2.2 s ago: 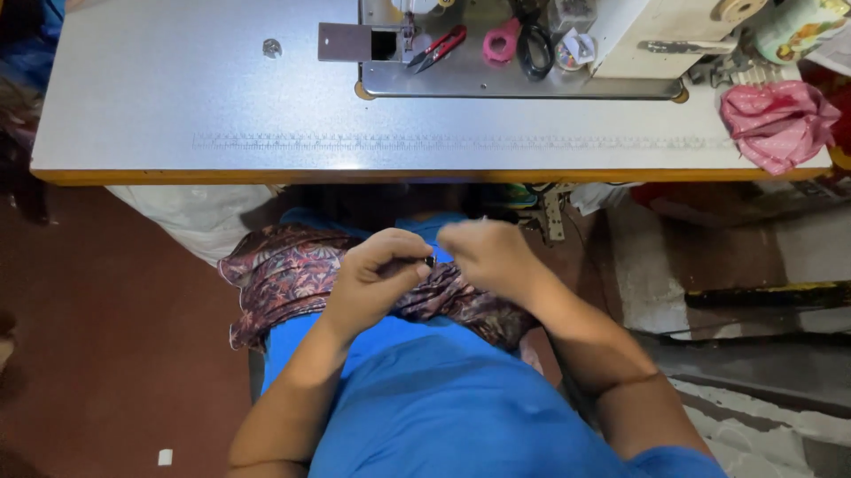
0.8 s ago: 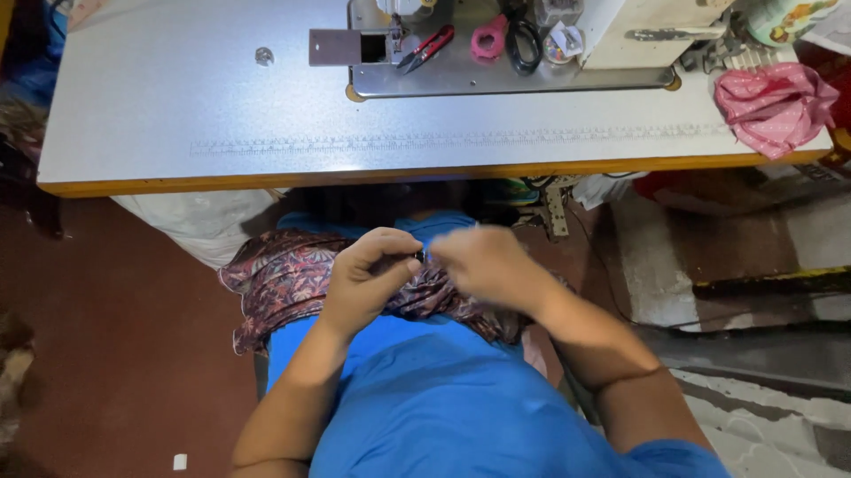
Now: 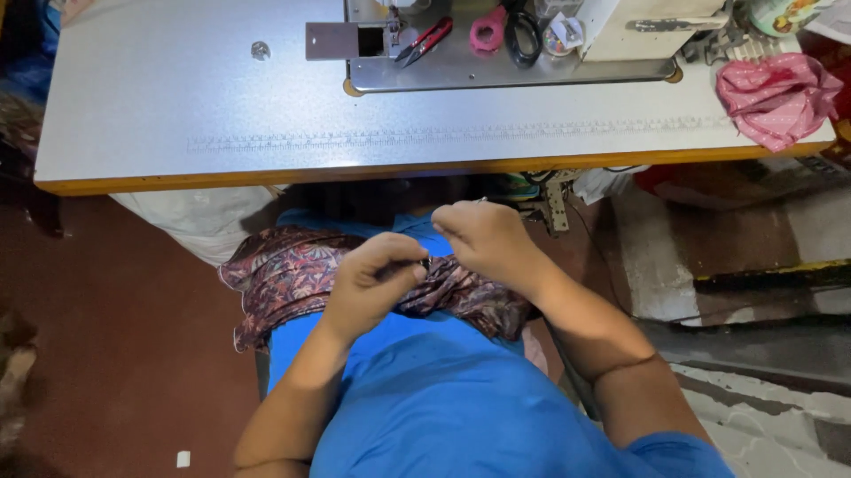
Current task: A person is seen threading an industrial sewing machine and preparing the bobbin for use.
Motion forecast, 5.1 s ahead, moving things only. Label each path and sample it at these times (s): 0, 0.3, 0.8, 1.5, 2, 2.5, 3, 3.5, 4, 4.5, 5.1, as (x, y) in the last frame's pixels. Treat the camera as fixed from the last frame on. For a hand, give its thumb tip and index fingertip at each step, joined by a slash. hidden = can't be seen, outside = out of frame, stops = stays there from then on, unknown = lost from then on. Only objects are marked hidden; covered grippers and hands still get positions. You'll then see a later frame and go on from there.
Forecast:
small metal bobbin with dark thread: (424, 264) (426, 260) (419, 245) (420, 244) (424, 250) (427, 254) (423, 240) (421, 251) (422, 257) (416, 240) (423, 244)
left hand: (429, 270)/(427, 258) (424, 263)/(424, 250) (424, 253)/(423, 242) (422, 255)/(424, 244) (425, 257)/(425, 246) (427, 257)/(426, 246) (423, 245)/(422, 234) (419, 254)/(419, 241) (422, 259)/(422, 250) (417, 248)/(416, 237) (422, 251)/(419, 238)
right hand: (441, 229)/(442, 233) (447, 245)/(441, 246) (445, 263)/(432, 262) (445, 256)/(445, 259) (447, 255)/(446, 256) (441, 229)/(435, 228) (444, 260)/(431, 260) (429, 222)/(426, 225) (439, 229)/(435, 233) (433, 254)/(426, 254) (436, 219)/(436, 220)

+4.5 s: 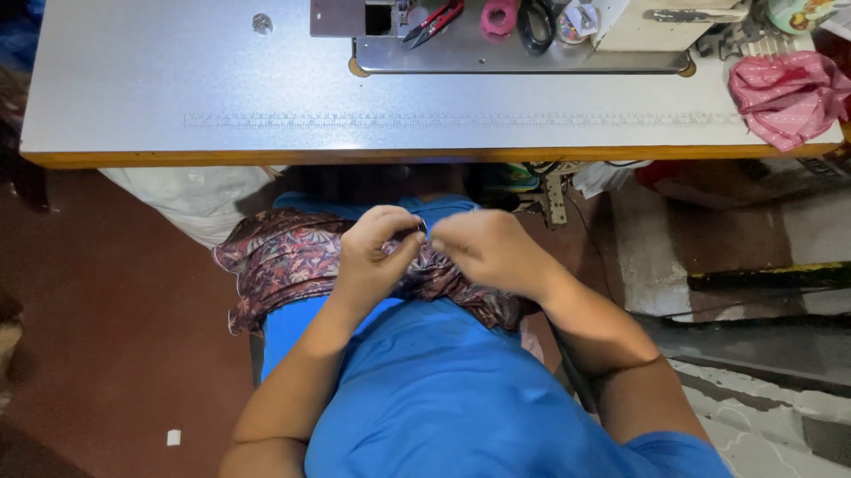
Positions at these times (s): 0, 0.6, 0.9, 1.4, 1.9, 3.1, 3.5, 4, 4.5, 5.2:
small metal bobbin with dark thread: (422, 227) (429, 232) (377, 201) (426, 248) (433, 249) (415, 225) (425, 243) (420, 234) (425, 241) (421, 234)
left hand: (423, 235)/(422, 224) (428, 238)/(425, 226) (368, 205)/(366, 195) (422, 251)/(426, 238) (430, 252)/(430, 237) (412, 233)/(391, 202) (426, 252)/(417, 228) (418, 242)/(412, 224) (423, 246)/(413, 221) (418, 241)/(406, 210)
right hand: (439, 242)/(431, 242) (442, 206)/(442, 208) (442, 217)/(451, 228) (460, 195)/(451, 204) (453, 209)/(444, 206) (449, 202)/(432, 204) (434, 235)/(438, 244) (441, 259)/(430, 259) (433, 217)/(436, 220) (439, 232)/(439, 233)

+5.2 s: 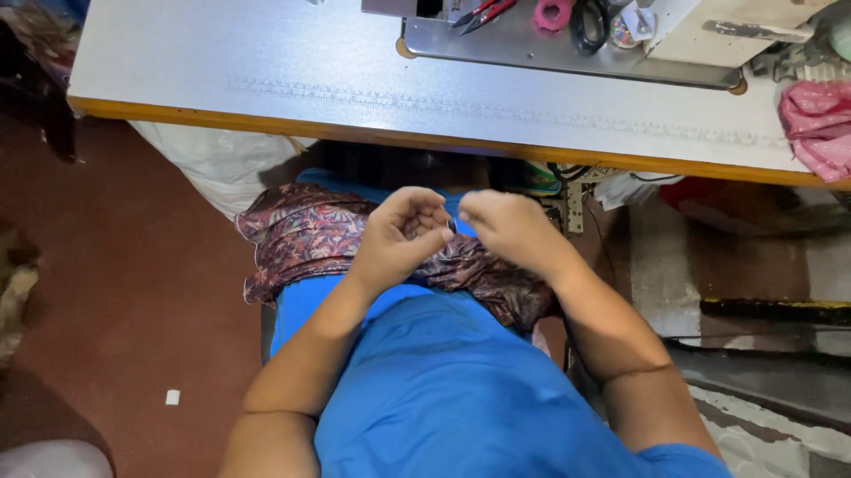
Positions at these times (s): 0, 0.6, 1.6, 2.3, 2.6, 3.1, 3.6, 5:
small metal bobbin with dark thread: (451, 226) (442, 210) (473, 230) (455, 196) (440, 200) (410, 222) (410, 241) (448, 240)
left hand: (447, 232)/(438, 201) (440, 222)/(435, 194) (469, 232)/(472, 200) (454, 206)/(447, 170) (438, 210)/(428, 176) (408, 230)/(392, 193) (405, 245)/(394, 203) (448, 251)/(443, 217)
right hand: (467, 226)/(466, 227) (460, 246)/(460, 244) (496, 203)/(494, 206) (477, 223)/(476, 225) (457, 243)/(459, 246) (435, 235)/(435, 237) (437, 198)/(432, 198) (474, 287)/(463, 286)

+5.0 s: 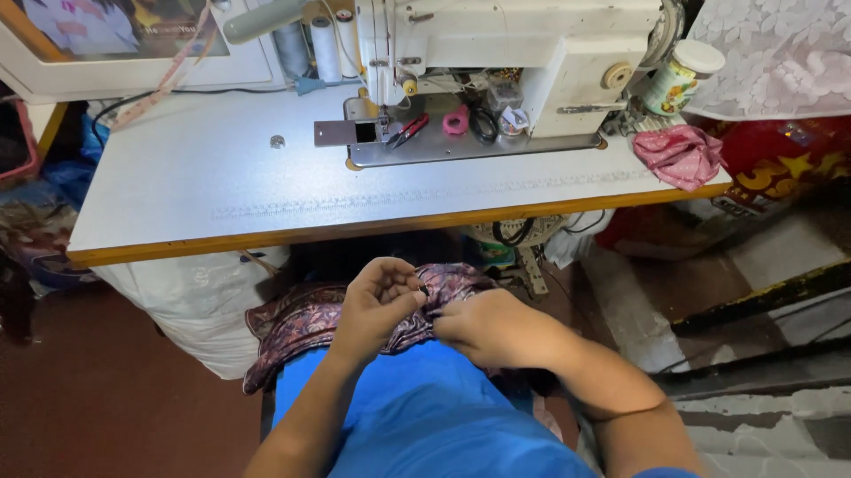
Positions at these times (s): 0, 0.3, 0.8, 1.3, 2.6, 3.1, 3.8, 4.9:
small metal bobbin with dark thread: (423, 289) (435, 313) (450, 333) (445, 325) (447, 321) (448, 321) (425, 278) (409, 272)
left hand: (425, 299)/(414, 272) (433, 324)/(438, 303) (450, 336)/(455, 323) (443, 321)/(446, 310) (441, 321)/(446, 309) (442, 322)/(447, 309) (423, 281)/(417, 260) (409, 279)/(402, 257)
right hand: (455, 326)/(445, 327) (446, 284)/(443, 288) (747, 401)/(653, 363) unknown

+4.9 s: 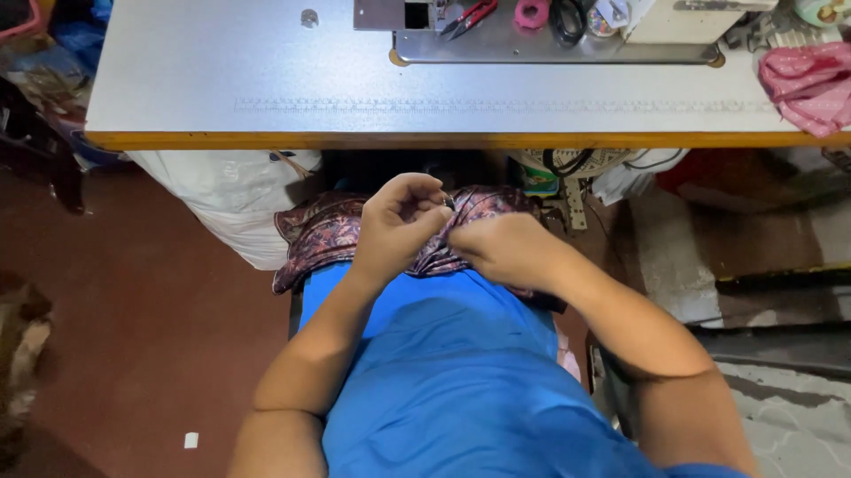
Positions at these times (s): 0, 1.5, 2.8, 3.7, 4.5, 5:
small metal bobbin with dark thread: (448, 203) (497, 217) (489, 255) (482, 221) (488, 212) (488, 255)
left hand: (447, 211)/(442, 185) (459, 213)/(460, 226) (470, 239)/(471, 247) (475, 245)/(474, 255) (479, 246)/(479, 258) (469, 236)/(472, 243)
right hand: (469, 240)/(466, 237) (497, 230)/(494, 205) (490, 261)/(486, 243) (483, 230)/(482, 218) (487, 227)/(485, 212) (488, 258)/(486, 243)

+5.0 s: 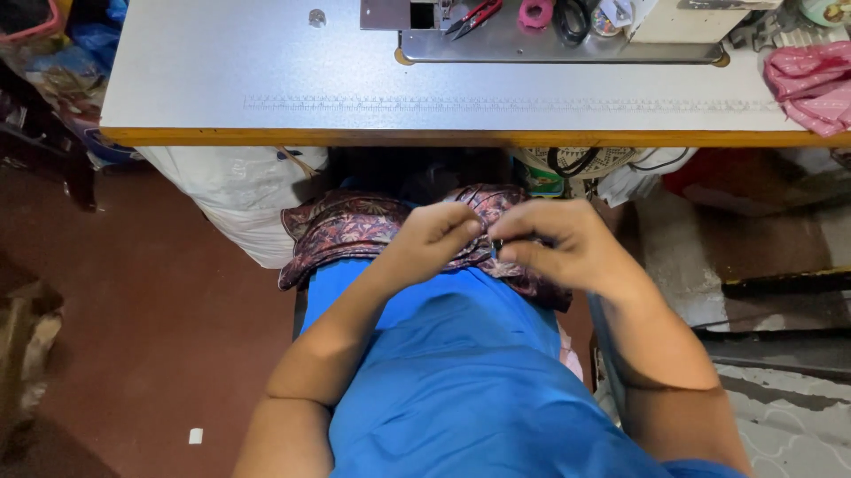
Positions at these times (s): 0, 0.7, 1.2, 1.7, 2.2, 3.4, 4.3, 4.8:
small metal bobbin with dark thread: (495, 247) (500, 225) (492, 245) (496, 193) (504, 203) (506, 204) (480, 184) (476, 80)
left hand: (476, 230)/(479, 237) (482, 231)/(486, 242) (481, 219)/(485, 233) (486, 217)/(488, 236) (488, 206)/(494, 226) (490, 213)/(487, 188) (480, 195)/(477, 167) (406, 123)/(366, 68)
right hand: (495, 250)/(493, 236) (497, 232)/(496, 215) (493, 242)/(490, 232) (498, 203)/(496, 192) (503, 211)/(501, 196) (504, 210)/(505, 192) (479, 187)/(482, 175) (479, 83)/(479, 82)

